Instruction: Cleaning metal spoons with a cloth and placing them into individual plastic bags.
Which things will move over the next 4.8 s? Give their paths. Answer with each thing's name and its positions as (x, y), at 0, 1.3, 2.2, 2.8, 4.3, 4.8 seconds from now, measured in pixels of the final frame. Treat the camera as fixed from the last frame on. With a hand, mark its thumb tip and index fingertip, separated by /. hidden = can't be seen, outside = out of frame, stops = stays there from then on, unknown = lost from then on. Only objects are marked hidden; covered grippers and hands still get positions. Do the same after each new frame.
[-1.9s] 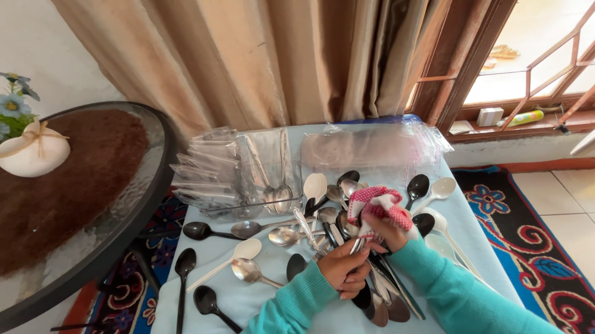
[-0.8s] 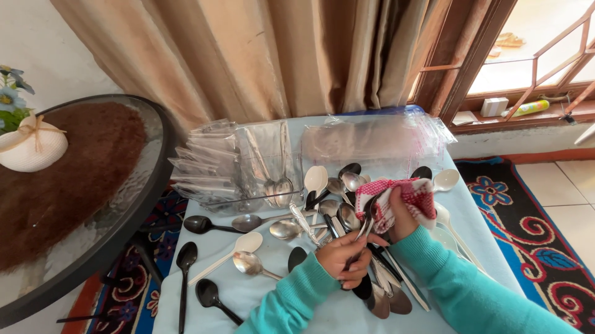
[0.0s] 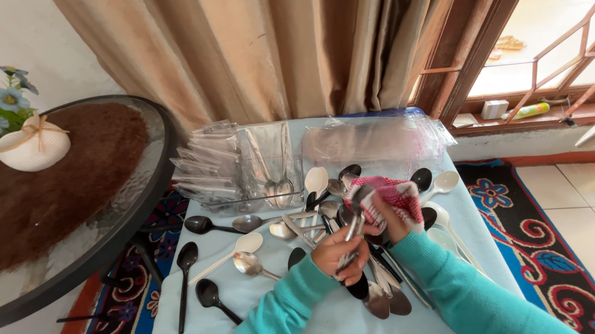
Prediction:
red and white checkered cloth: (389, 199) (382, 211) (374, 202) (355, 222) (360, 199) (368, 202)
bunch of metal spoons: (354, 227) (357, 230) (352, 225) hidden (342, 242) (350, 242)
left hand: (358, 238)/(375, 230) (364, 238)/(368, 233) (358, 231)/(367, 234) (356, 246)/(364, 236) (361, 257)/(362, 241) (367, 261)/(365, 252)
right hand: (375, 195)/(376, 195) (368, 210)/(375, 196) (354, 212)/(382, 174) (349, 249)/(334, 224) (357, 227)/(345, 198) (354, 221)/(369, 178)

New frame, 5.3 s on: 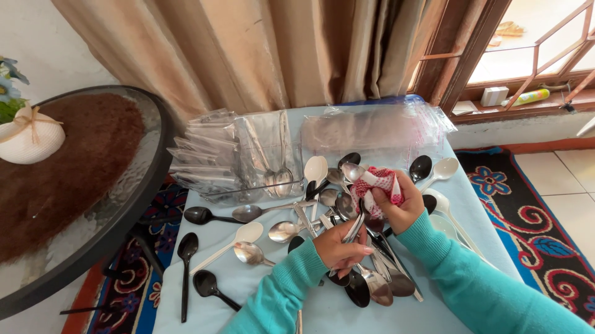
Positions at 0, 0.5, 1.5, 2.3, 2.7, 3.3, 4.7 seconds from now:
red and white checkered cloth: (379, 188) (381, 185) (379, 184) (358, 201) (369, 190) (358, 199) (374, 197)
bunch of metal spoons: (354, 229) (354, 227) (353, 226) (345, 221) (348, 221) (346, 226) (354, 229)
left hand: (371, 251)/(365, 246) (370, 243)/(365, 242) (370, 245)/(361, 243) (365, 235)/(350, 250) (367, 237)/(352, 249) (369, 241)/(350, 261) (372, 245)/(354, 255)
right hand: (374, 189)/(380, 171) (380, 185)/(384, 170) (376, 188)/(380, 173) (354, 214)/(361, 185) (368, 200)/(369, 179) (354, 216)/(363, 181) (382, 191)/(375, 193)

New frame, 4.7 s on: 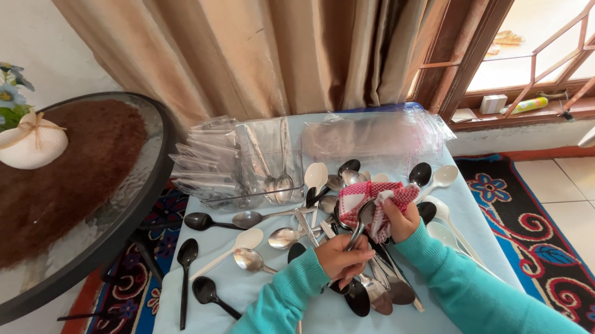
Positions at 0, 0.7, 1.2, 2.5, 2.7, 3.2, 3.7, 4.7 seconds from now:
red and white checkered cloth: (376, 204) (374, 208) (377, 202) (353, 208) (350, 203) (346, 210) (353, 215) (336, 231)
bunch of metal spoons: (356, 236) (359, 227) (359, 225) (352, 228) (354, 228) (355, 227) (357, 230) (356, 204)
left hand: (375, 252)/(356, 262) (368, 239)/(368, 253) (365, 237)/(371, 249) (366, 241)/(377, 253) (368, 242)/(379, 253) (367, 241)/(379, 254) (364, 245)/(376, 248) (356, 224)/(366, 235)
right hand: (384, 198)/(377, 200) (368, 206)/(369, 206) (386, 191)/(380, 201) (379, 218)/(362, 193) (378, 202)/(364, 187) (365, 217)/(358, 198) (364, 223)/(370, 193) (338, 260)/(324, 230)

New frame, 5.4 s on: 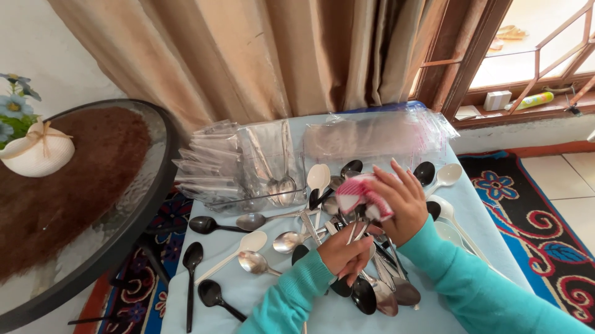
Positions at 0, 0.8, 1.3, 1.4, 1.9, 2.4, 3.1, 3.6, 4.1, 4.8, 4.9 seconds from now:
red and white checkered cloth: (361, 196) (355, 202) (349, 203) (348, 207) (354, 204) (370, 190) (389, 182) (365, 201) (401, 178) (367, 196) (368, 195)
left hand: (368, 237)/(379, 234) (378, 253)/(380, 241) (370, 242)/(369, 238) (368, 239)/(369, 240) (358, 227)/(379, 227) (378, 248)/(374, 250) (373, 244)/(369, 249) (367, 239)/(374, 253) (362, 234)/(374, 238) (365, 233)/(380, 246) (365, 234)/(379, 245)
right hand: (370, 208)/(365, 184) (366, 225)/(361, 190) (359, 242)/(351, 198) (360, 245)/(347, 204) (357, 221)/(356, 192) (365, 206)/(379, 179) (385, 194)/(383, 175) (356, 220)/(363, 217) (400, 178)/(401, 171) (362, 212)/(376, 232) (363, 212)/(377, 230)

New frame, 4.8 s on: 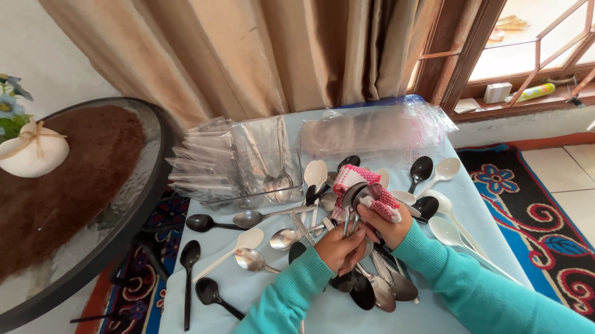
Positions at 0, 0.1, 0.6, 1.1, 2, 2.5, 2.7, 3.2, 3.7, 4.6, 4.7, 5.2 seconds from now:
red and white checkered cloth: (364, 190) (364, 189) (366, 192) (382, 180) (298, 209) stops
bunch of metal spoons: (351, 218) (350, 218) (348, 221) (350, 221) (357, 218) (355, 220) (352, 221) (354, 218) (356, 220) (356, 219) (337, 214) (323, 209)
clear plastic bag: hidden hidden hidden hidden hidden hidden hidden hidden (371, 131) (367, 62) (345, 88) (355, 181)
left hand: (363, 228)/(377, 241) (362, 229)/(376, 240) (359, 229)/(372, 236) (369, 238)/(380, 242) (363, 226)/(382, 242) (363, 226)/(382, 241) (361, 224)/(383, 241) (361, 222)/(382, 240) (364, 225)/(384, 243) (360, 226)/(381, 241) (348, 219)/(369, 232) (333, 212)/(353, 213)
right hand: (359, 206)/(373, 226) (360, 206)/(374, 225) (364, 213)/(372, 208) (380, 192)/(384, 172) (367, 212)/(366, 187) (365, 209)/(360, 189) (357, 187)/(348, 167) (349, 150)/(349, 137) (349, 152)/(347, 138) (376, 96)/(370, 89) (374, 102)/(365, 90) (352, 150)/(335, 126)

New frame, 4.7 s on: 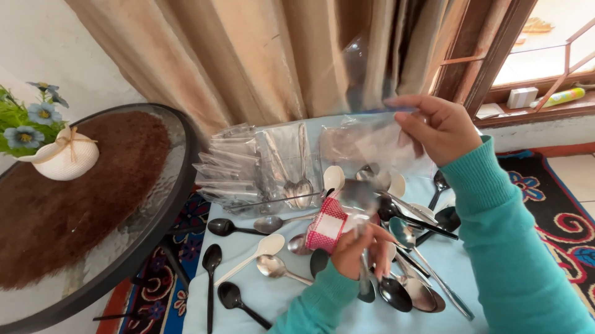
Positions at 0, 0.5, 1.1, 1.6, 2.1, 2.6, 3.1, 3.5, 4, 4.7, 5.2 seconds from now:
bunch of metal spoons: (360, 223) (345, 218) (347, 217) (366, 179) (418, 149) (396, 177) (375, 199) (370, 206) (381, 190) stops
clear plastic bag: (370, 97) (378, 190) (374, 213) (375, 214) (375, 209) (357, 208) (336, 199) (340, 207) (347, 197) stops
left hand: (371, 228)/(393, 242) (355, 221)/(376, 222) (356, 217)/(370, 209) (361, 219)/(372, 209) (372, 232)/(359, 201) (368, 227)/(345, 198) (329, 204)/(324, 200) (322, 203)/(321, 196) (337, 208)/(326, 199) (344, 209)/(331, 196) (344, 209)/(333, 195)
right hand: (400, 112)/(391, 99) (375, 158)/(357, 134) (346, 202)/(358, 200) (363, 164)/(357, 148) (419, 124)/(414, 119) (395, 173)/(371, 143) (390, 203)/(383, 191) (383, 207)/(375, 196) (393, 196)/(377, 181) (388, 202)/(387, 187) (402, 199)/(417, 190)

